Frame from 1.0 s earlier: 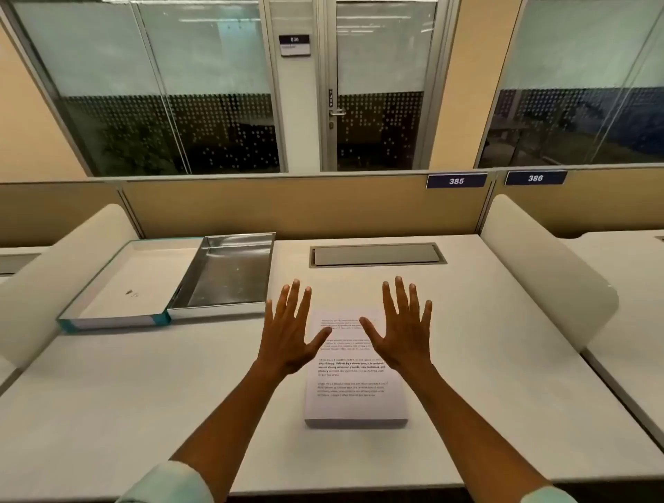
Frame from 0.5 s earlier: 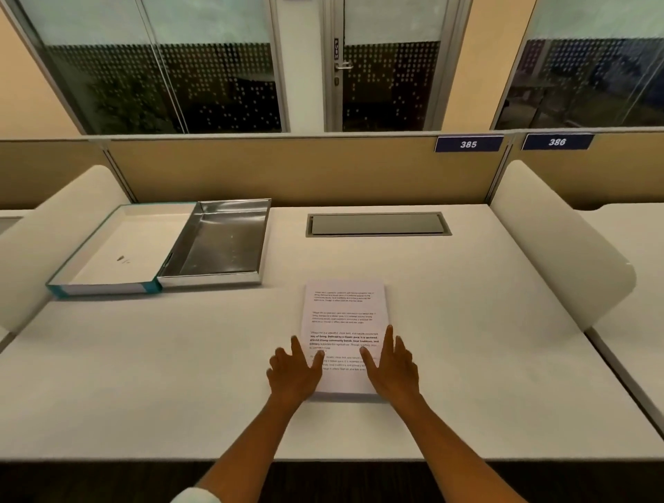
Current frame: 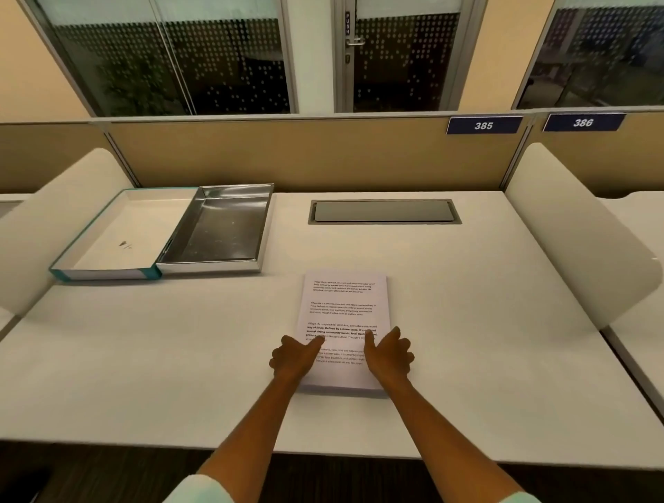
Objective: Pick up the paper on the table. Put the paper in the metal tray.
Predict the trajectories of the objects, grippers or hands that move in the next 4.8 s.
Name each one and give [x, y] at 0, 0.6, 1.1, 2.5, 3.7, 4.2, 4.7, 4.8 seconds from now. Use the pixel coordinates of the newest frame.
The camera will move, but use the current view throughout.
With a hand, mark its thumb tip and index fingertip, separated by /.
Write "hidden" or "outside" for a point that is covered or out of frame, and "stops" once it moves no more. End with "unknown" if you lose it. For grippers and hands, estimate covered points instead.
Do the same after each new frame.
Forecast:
stack of printed white paper: [343, 327] [342, 323] [327, 310] [213, 212] [217, 222] stops
left hand: [323, 336]/[293, 346] [317, 341]/[300, 341] [300, 328]/[294, 316] [195, 229]/[197, 223] [194, 255]/[189, 229] unknown
right hand: [367, 334]/[395, 332] [373, 323]/[379, 338] [364, 312]/[367, 322] [243, 208]/[246, 214] [229, 247]/[251, 226] unknown

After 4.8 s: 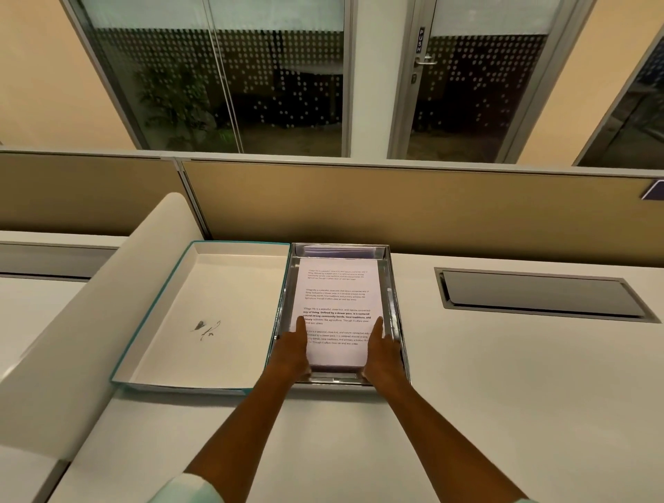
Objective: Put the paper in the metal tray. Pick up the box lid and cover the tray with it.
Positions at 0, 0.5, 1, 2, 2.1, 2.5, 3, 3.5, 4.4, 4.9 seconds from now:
teal and white box lid: [212, 313] [212, 313] [216, 312] [250, 265] [285, 271] [328, 295] [340, 302] [339, 309] stops
left hand: [316, 357]/[301, 317] [205, 357]/[175, 365] [219, 384]/[217, 386] [265, 368]/[224, 339] [280, 370]/[245, 337] [299, 386]/[302, 343] [324, 380]/[304, 348] [283, 358]/[268, 353] [314, 319]/[301, 300] [322, 317]/[305, 290]
right hand: [357, 367]/[382, 318] [395, 339]/[416, 330] [406, 356]/[404, 356] [403, 356]/[402, 355] [403, 355]/[402, 357] [420, 341]/[400, 356] [394, 343]/[401, 354] [392, 354]/[400, 365] [360, 318]/[378, 295] [363, 314]/[384, 287]

